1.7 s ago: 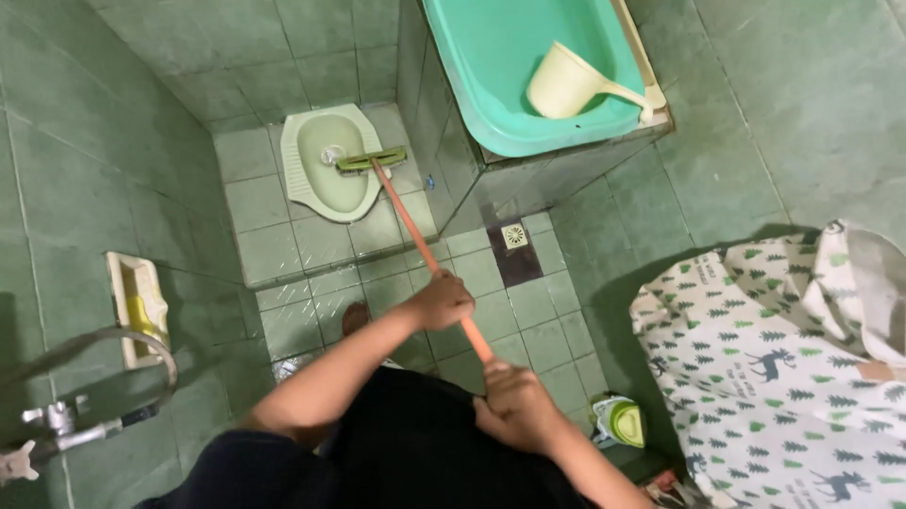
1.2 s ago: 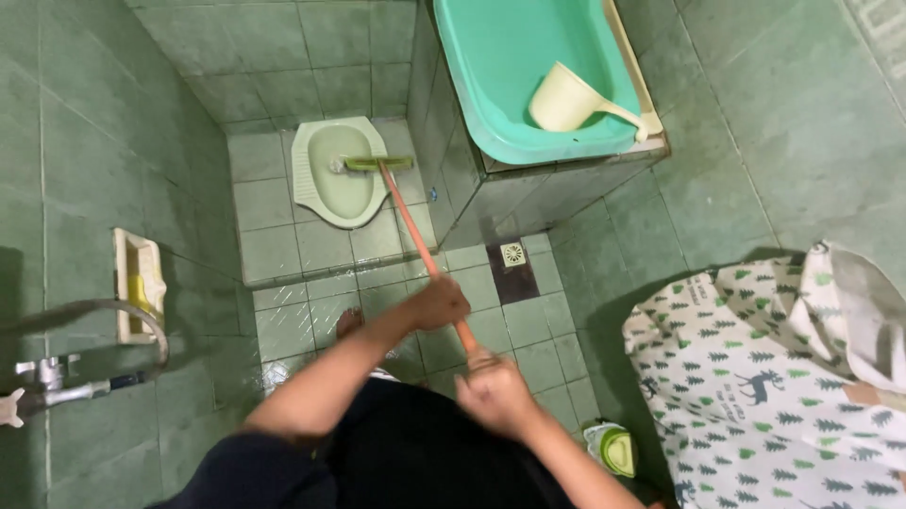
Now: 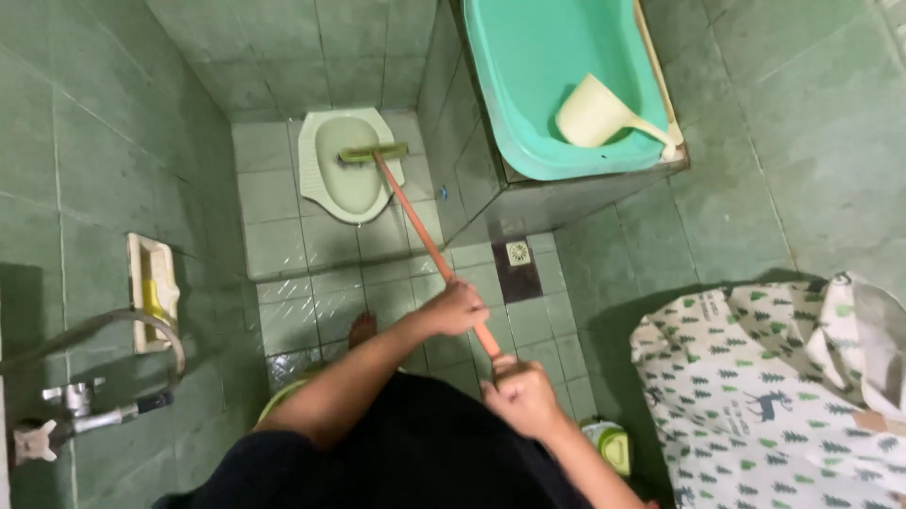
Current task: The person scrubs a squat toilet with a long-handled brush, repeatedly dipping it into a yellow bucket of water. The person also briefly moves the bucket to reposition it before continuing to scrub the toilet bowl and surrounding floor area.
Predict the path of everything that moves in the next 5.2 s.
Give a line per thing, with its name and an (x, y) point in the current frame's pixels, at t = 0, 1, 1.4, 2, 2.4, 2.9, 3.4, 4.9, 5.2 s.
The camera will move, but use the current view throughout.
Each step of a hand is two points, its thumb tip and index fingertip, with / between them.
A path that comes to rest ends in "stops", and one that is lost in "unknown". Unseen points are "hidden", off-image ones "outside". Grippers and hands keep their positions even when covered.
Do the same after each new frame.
green scrub brush with long orange handle: (418, 226) (404, 144) (410, 153) (465, 216) (480, 228) (475, 228) (457, 188) (479, 247) (470, 257)
left hand: (484, 315)/(465, 321) (460, 250)/(439, 258) (468, 263)/(446, 270) (521, 300)/(497, 305) (535, 295)/(506, 298) (547, 302)/(519, 306) (521, 275)/(498, 280) (529, 326)/(514, 335) (509, 325)/(496, 332)
right hand: (478, 382)/(518, 402) (440, 277)/(478, 300) (447, 294)/(487, 320) (513, 352)/(553, 382) (546, 331)/(567, 371) (565, 342)/(568, 379) (536, 309)/(548, 350) (533, 394)/(572, 417) (509, 395)/(539, 418)

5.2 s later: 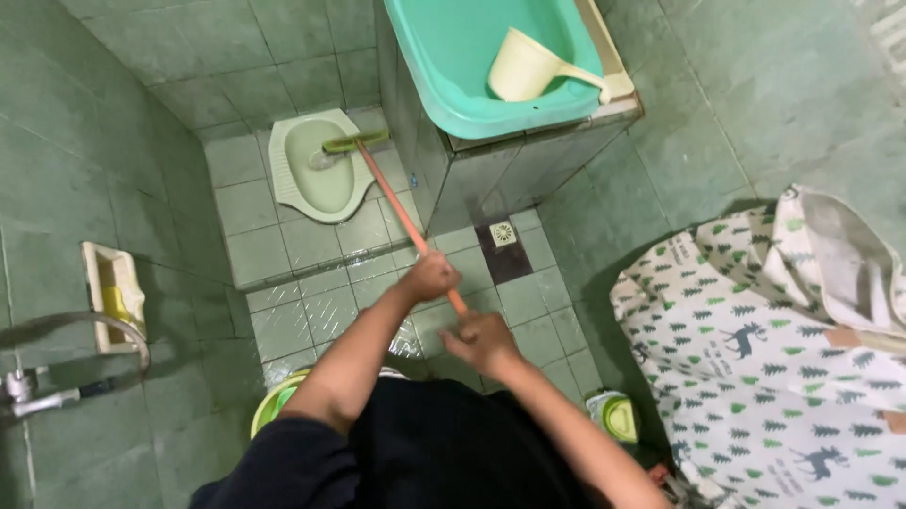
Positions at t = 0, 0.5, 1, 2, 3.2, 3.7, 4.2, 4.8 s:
green scrub brush with long orange handle: (399, 211) (388, 232) (393, 250) (407, 227) (348, 191) (343, 204) (352, 195) (346, 182)
left hand: (458, 279)/(448, 288) (450, 290)/(441, 294) (462, 316)/(455, 321) (465, 297)/(457, 304) (440, 280)/(429, 292) (422, 278)/(411, 281) (437, 273)/(421, 287) (420, 254)/(411, 266)
right hand: (442, 336)/(475, 355) (423, 354)/(457, 366) (438, 367)/(478, 387) (443, 348)/(480, 365) (394, 323)/(435, 338) (392, 310)/(428, 323) (388, 312)/(426, 332) (369, 290)/(400, 311)

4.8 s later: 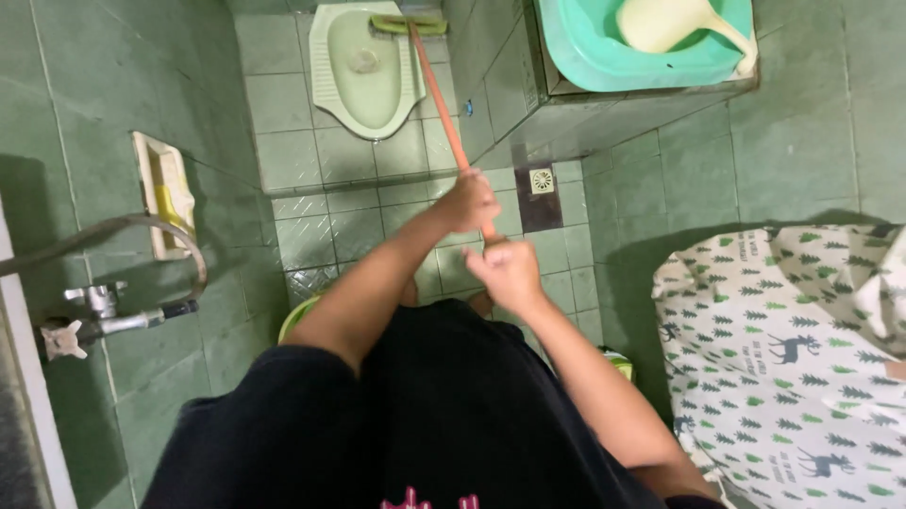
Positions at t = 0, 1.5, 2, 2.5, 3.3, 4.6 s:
green scrub brush with long orange handle: (446, 120) (448, 99) (451, 115) (450, 126) (430, 124) (467, 165)
left hand: (500, 210)/(485, 221) (515, 198)/(499, 207) (526, 203)/(511, 215) (512, 217)/(491, 227) (501, 219)/(483, 228) (538, 261)/(511, 273)
right hand: (467, 255)/(498, 284) (485, 237)/(525, 265) (492, 250)/(538, 275) (473, 272)/(520, 294) (476, 269)/(522, 290) (515, 324)/(574, 359)

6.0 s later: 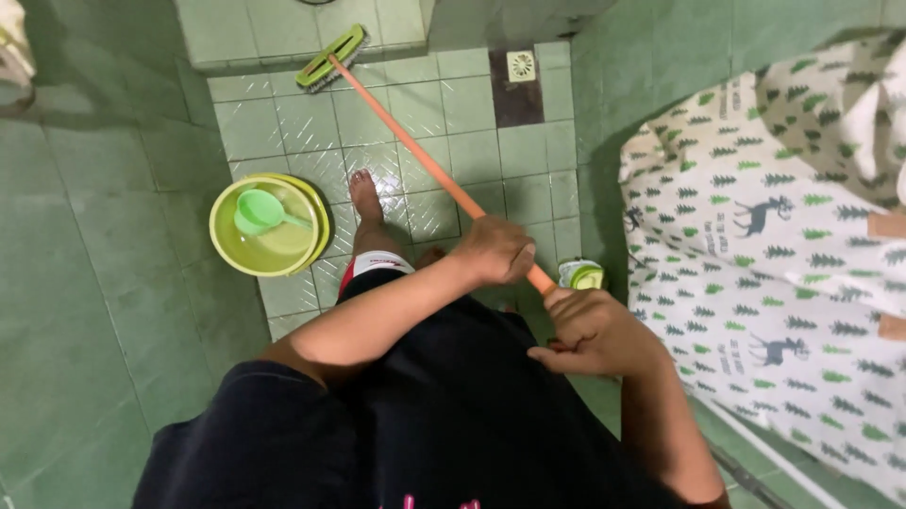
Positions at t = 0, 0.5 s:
green scrub brush with long orange handle: (425, 160) (313, 72)
left hand: (532, 250)/(514, 258) (486, 129)/(480, 153)
right hand: (522, 352)/(583, 354) (487, 231)/(554, 186)

